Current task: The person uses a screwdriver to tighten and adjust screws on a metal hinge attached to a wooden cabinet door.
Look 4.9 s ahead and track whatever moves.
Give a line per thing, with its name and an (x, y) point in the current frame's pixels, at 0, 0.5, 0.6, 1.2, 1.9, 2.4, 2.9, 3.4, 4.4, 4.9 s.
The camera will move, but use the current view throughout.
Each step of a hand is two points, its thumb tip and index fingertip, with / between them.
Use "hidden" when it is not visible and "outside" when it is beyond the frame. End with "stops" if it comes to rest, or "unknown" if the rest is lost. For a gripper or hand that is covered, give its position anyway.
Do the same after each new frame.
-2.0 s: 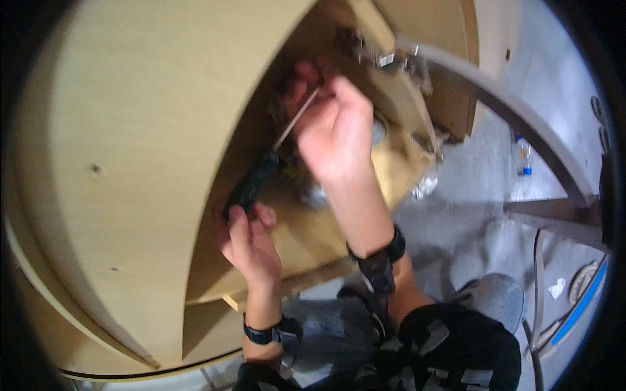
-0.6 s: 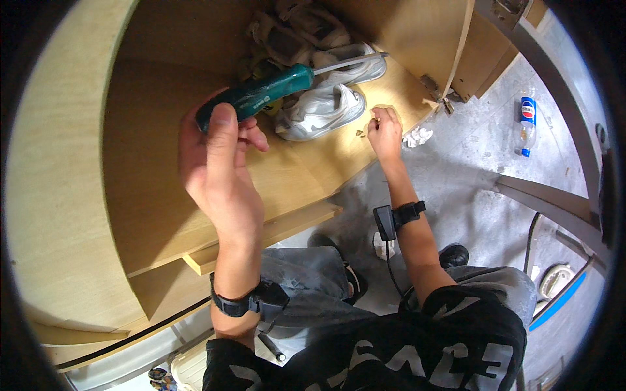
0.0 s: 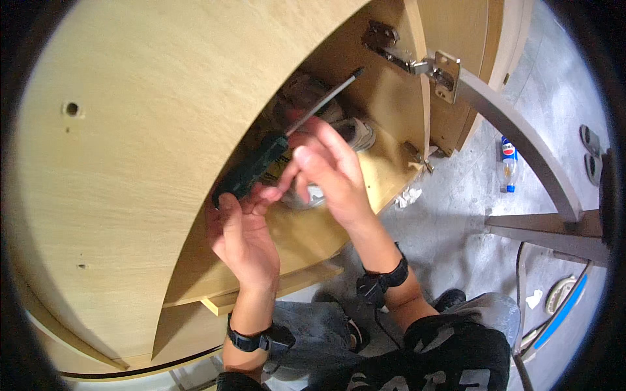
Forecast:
green-handled screwdriver: (281, 142) (298, 116) (300, 114) (301, 110) (304, 110) (303, 111) (302, 111) (295, 107) (290, 111) (288, 110)
left hand: (224, 198)/(243, 177) (258, 178)/(259, 153) (261, 176)/(256, 150) (269, 176)/(254, 150) (274, 170)/(247, 149) (274, 171)/(246, 150) (239, 165)/(267, 170) (242, 178)/(251, 166) (231, 179)/(259, 174) (236, 178)/(274, 189)
right hand: (305, 146)/(298, 120) (305, 113)/(300, 84) (308, 112)/(302, 82) (312, 109)/(303, 81) (303, 128)/(295, 95) (293, 134)/(285, 123) (301, 133)/(279, 105) (285, 127)/(285, 110) (276, 137)/(279, 94) (274, 133)/(273, 113)

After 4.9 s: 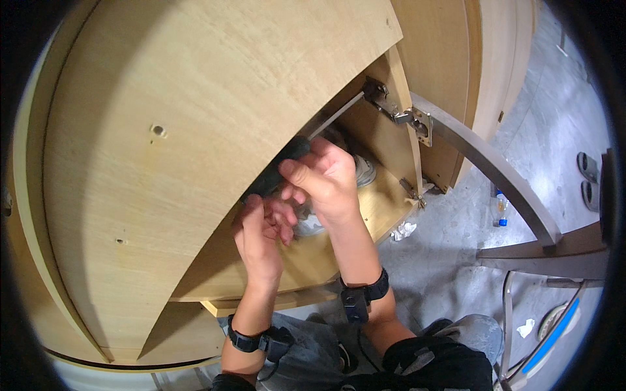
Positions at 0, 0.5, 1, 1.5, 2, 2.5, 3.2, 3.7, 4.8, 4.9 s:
left hand: (250, 198)/(281, 211) (251, 206)/(266, 202) (245, 198)/(265, 204) (243, 200)/(275, 213) (234, 199)/(261, 206) (245, 201)/(267, 194) (257, 201)/(256, 179) (238, 190)/(272, 202) (258, 192)/(265, 175) (263, 192)/(260, 174)
right hand: (285, 165)/(285, 149) (290, 168)/(286, 150) (282, 190)/(269, 163) (296, 176)/(285, 161) (301, 164)/(288, 143) (296, 156)/(291, 139) (319, 130)/(313, 131) (333, 124)/(323, 124) (324, 120)/(319, 127) (322, 119)/(320, 125)

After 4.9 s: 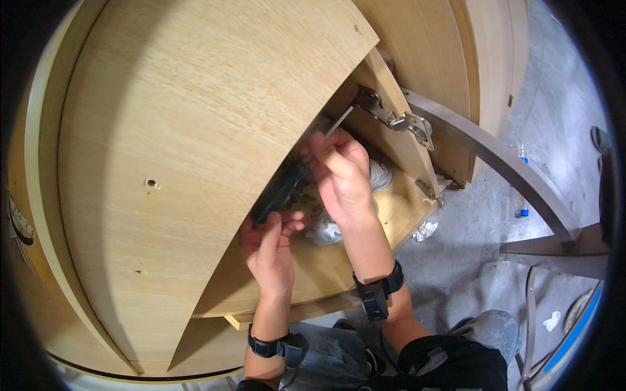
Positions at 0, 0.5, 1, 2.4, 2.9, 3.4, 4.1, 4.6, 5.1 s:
green-handled screwdriver: (298, 166) (299, 165) (299, 170) (297, 163) (294, 182) (318, 204) (328, 205) (314, 200) (315, 186)
small metal screw: hidden (356, 103) (355, 106) (356, 98) (358, 130) (379, 194) (386, 221) stops
left hand: (271, 214)/(268, 194) (269, 212)/(266, 196) (263, 216)/(269, 202) (237, 213)/(257, 198) (241, 219)/(258, 206) (252, 223)/(267, 218) (256, 223)/(278, 219) (252, 228)/(272, 222) (264, 226)/(270, 208)
right hand: (320, 135)/(319, 140) (371, 100)/(345, 95) (368, 100)/(351, 99) (364, 101)/(356, 93) (370, 129)/(356, 124) (383, 194)/(383, 192) (392, 223)/(392, 219) (388, 207)/(384, 201) (328, 181)/(327, 158)

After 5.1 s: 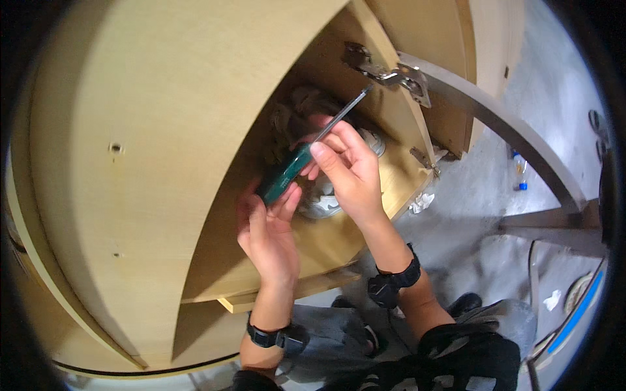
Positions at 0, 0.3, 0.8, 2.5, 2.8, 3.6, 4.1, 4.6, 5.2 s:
green-handled screwdriver: (307, 152) (315, 141) (316, 140) (291, 135) (285, 135) (281, 138) (288, 141) (319, 145) (325, 143)
left hand: (255, 197)/(261, 179) (273, 198)/(284, 177) (289, 203)/(293, 181) (273, 196)/(268, 181) (271, 197)/(266, 180) (245, 189)/(268, 184) (243, 193)/(276, 186) (280, 194)/(293, 178) (281, 188)/(304, 192)
right hand: (320, 145)/(318, 122) (330, 134)/(322, 117) (332, 141)/(323, 120) (300, 160)/(297, 148) (292, 163)/(294, 148) (298, 165)/(283, 154) (281, 163)/(286, 154) (297, 170)/(302, 158) (314, 168)/(320, 144)

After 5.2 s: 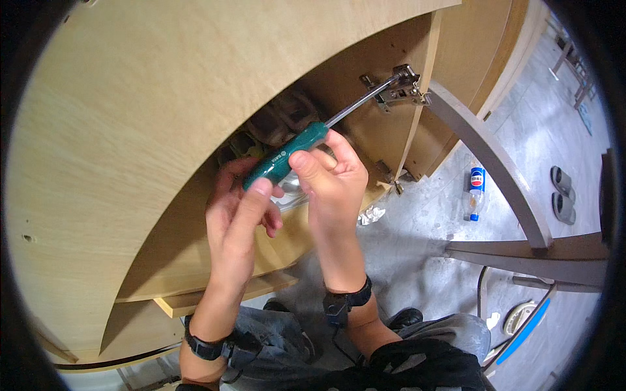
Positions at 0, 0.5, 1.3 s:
left hand: (256, 169)/(276, 180) (237, 168)/(269, 177) (244, 174)/(262, 166)
right hand: (300, 155)/(307, 130) (305, 154)/(298, 123) (286, 147)/(299, 139)

